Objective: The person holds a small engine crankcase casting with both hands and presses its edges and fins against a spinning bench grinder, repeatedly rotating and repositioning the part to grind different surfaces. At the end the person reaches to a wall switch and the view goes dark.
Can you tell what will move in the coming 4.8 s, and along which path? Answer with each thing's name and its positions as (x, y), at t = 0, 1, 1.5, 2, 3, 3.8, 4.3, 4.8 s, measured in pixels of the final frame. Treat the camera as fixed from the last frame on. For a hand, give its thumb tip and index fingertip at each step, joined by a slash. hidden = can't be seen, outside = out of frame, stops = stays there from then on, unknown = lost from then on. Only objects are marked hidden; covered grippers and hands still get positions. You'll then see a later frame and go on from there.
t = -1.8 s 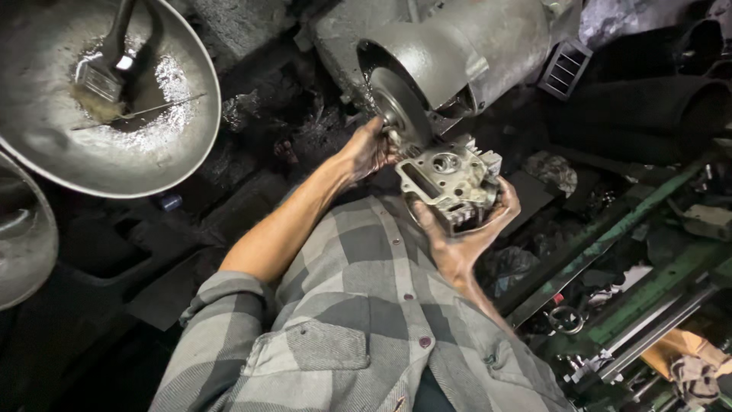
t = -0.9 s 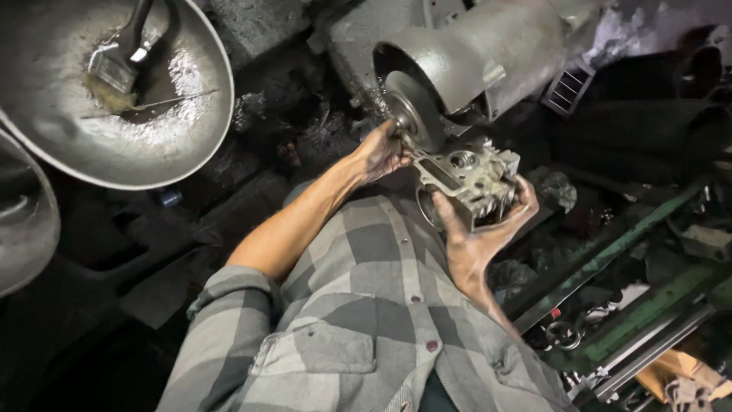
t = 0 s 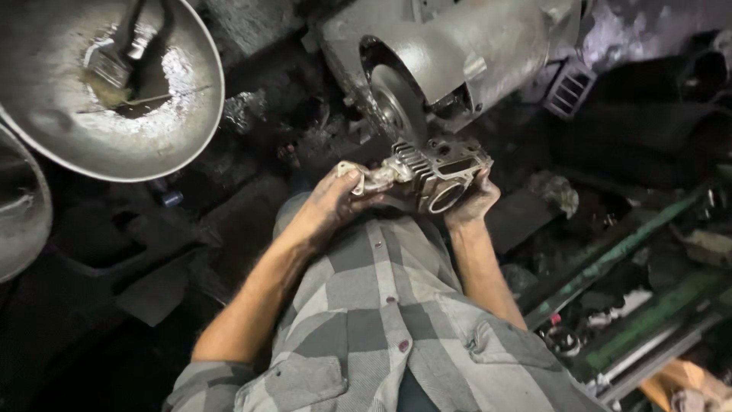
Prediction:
finned metal engine casting with pipe: (440, 173) (448, 184) (432, 179) (400, 175) (390, 175) (487, 221) (424, 184) (416, 177)
left hand: (352, 170)/(367, 175) (384, 193)/(395, 189) (353, 188)/(366, 187) (325, 208)/(338, 202) (316, 219)/(326, 209) (365, 226)/(404, 205) (377, 192)/(403, 173) (384, 187)/(396, 171)
right hand: (488, 168)/(464, 147) (490, 183)/(465, 148) (477, 174)/(457, 151) (449, 166)/(421, 148) (439, 159)/(405, 145) (539, 240)/(512, 181) (470, 180)/(441, 158) (466, 165)/(435, 150)

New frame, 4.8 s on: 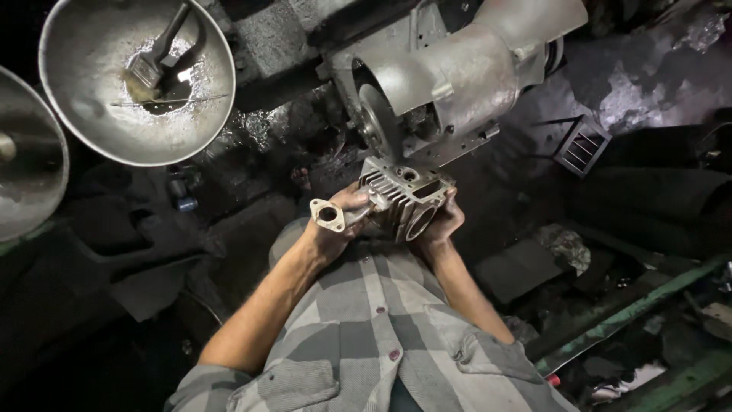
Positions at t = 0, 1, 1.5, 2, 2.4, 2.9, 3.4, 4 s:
finned metal engine casting with pipe: (401, 197) (360, 191) (394, 192) (338, 233) (305, 211) (381, 193) (388, 198) (379, 193)
left hand: (364, 197)/(381, 187) (333, 219)/(341, 187) (368, 204)/(375, 184) (277, 197)/(328, 193) (257, 215)/(290, 184) (372, 211)/(346, 164) (377, 209)/(355, 160) (367, 214)/(344, 160)
right hand: (454, 193)/(427, 177) (407, 175)/(377, 158) (443, 187)/(417, 166) (390, 222)/(353, 176) (352, 198)/(333, 181) (407, 192)/(392, 175) (410, 202)/(395, 189) (409, 203)/(394, 194)

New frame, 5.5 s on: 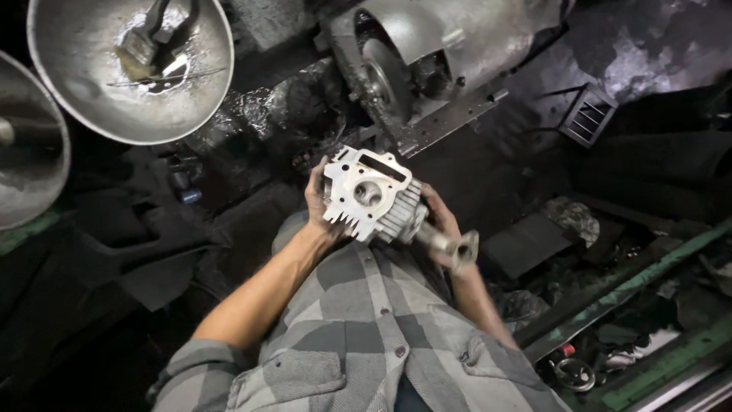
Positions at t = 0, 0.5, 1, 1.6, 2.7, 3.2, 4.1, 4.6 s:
finned metal engine casting with pipe: (372, 196) (377, 154) (416, 161) (365, 146) (370, 148) (402, 157) (406, 189) (388, 157)
left hand: (324, 158)/(369, 157) (374, 187)/(345, 145) (413, 181)/(387, 134) (369, 171)/(334, 127) (368, 179)/(342, 128) (394, 171)/(378, 121) (379, 197)/(381, 155) (362, 156)/(368, 134)
right hand: (425, 242)/(416, 186) (432, 153)/(394, 136) (470, 169)/(434, 145) (419, 140)/(380, 127) (422, 151)/(387, 141) (452, 164)/(421, 142) (447, 178)/(428, 171) (427, 141)/(405, 148)

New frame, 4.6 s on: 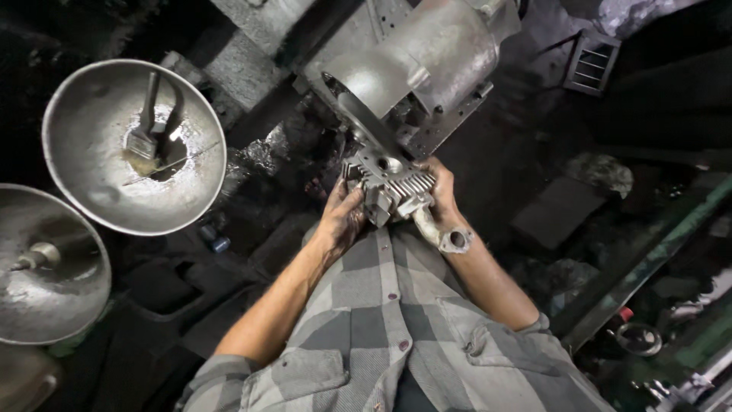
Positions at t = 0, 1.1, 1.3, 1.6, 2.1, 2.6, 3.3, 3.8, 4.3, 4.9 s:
finned metal engine casting with pipe: (389, 184) (428, 190) (480, 219) (438, 230) (388, 194) (376, 177) (472, 222) (364, 242) (386, 210) (397, 189)
left hand: (364, 190)/(364, 165) (398, 191)/(404, 164) (431, 209)/(446, 172) (414, 182)/(442, 195) (379, 229)/(345, 175) (381, 190)/(346, 156) (402, 181)/(421, 185) (330, 207)/(368, 200) (352, 232)/(329, 187) (364, 193)/(344, 171)
right hand: (423, 160)/(403, 171) (467, 178)/(444, 183) (536, 212)/(514, 205) (474, 199)/(453, 187) (430, 198)/(406, 179) (425, 163)/(401, 155) (517, 201)/(485, 183) (387, 188)/(368, 196) (421, 194)/(385, 194) (430, 150)/(392, 164)

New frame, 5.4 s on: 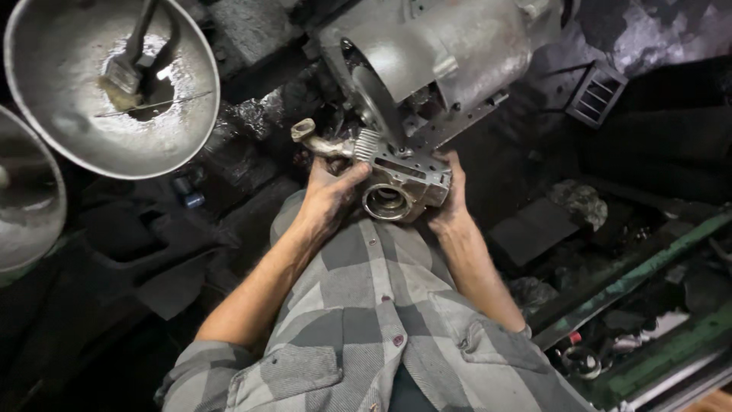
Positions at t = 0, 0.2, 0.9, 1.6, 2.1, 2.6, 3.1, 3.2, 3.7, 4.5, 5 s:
finned metal engine casting with pipe: (400, 177) (407, 179) (399, 176) (394, 164) (388, 170) (438, 216) (401, 243) (400, 234) (409, 238) (378, 221) (412, 197)
left hand: (367, 167)/(355, 141) (375, 162)/(366, 138) (362, 161)/(357, 144) (362, 163)/(348, 143) (357, 174)/(333, 156) (382, 250)/(372, 205) (363, 290)/(342, 248) (367, 293)/(343, 251) (382, 301)/(352, 254) (313, 205)/(332, 193) (393, 200)/(377, 163)
right hand: (447, 150)/(407, 152) (458, 151)/(418, 151) (453, 144)/(409, 149) (440, 133)/(399, 135) (423, 133)/(381, 139) (488, 186)/(443, 171) (419, 193)/(387, 204) (414, 189)/(382, 203) (418, 193)/(391, 202) (419, 256)/(409, 187) (441, 223)/(435, 177)

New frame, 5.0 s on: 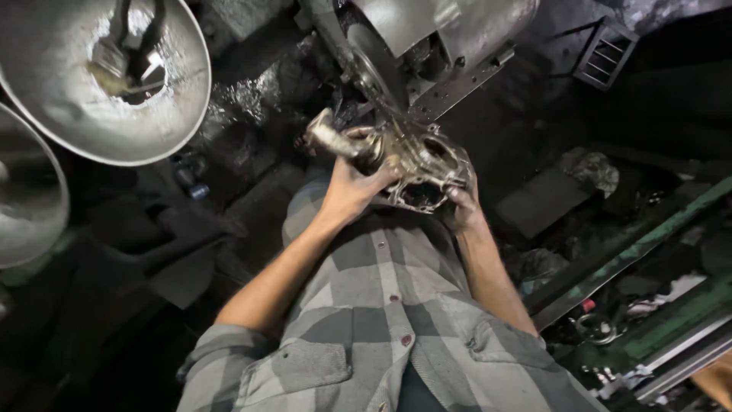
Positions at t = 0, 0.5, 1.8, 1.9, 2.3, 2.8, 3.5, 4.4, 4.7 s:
finned metal engine casting with pipe: (417, 167) (407, 153) (366, 177) (375, 195) (406, 163) (371, 130) (383, 138) (364, 167) (394, 155)
left hand: (398, 171)/(379, 134) (386, 143)/(362, 121) (324, 169)/(321, 125) (328, 194)/(326, 144) (368, 142)/(375, 115) (325, 99)/(373, 102) (334, 108)/(390, 111) (337, 204)/(307, 154) (380, 178)/(348, 148)
right hand: (448, 191)/(440, 145) (441, 169)/(436, 136) (399, 213)/(407, 158) (409, 236)/(404, 172) (427, 190)/(436, 147) (385, 133)/(386, 111) (392, 136)/(395, 117) (376, 201)/(397, 129) (429, 166)/(404, 128)

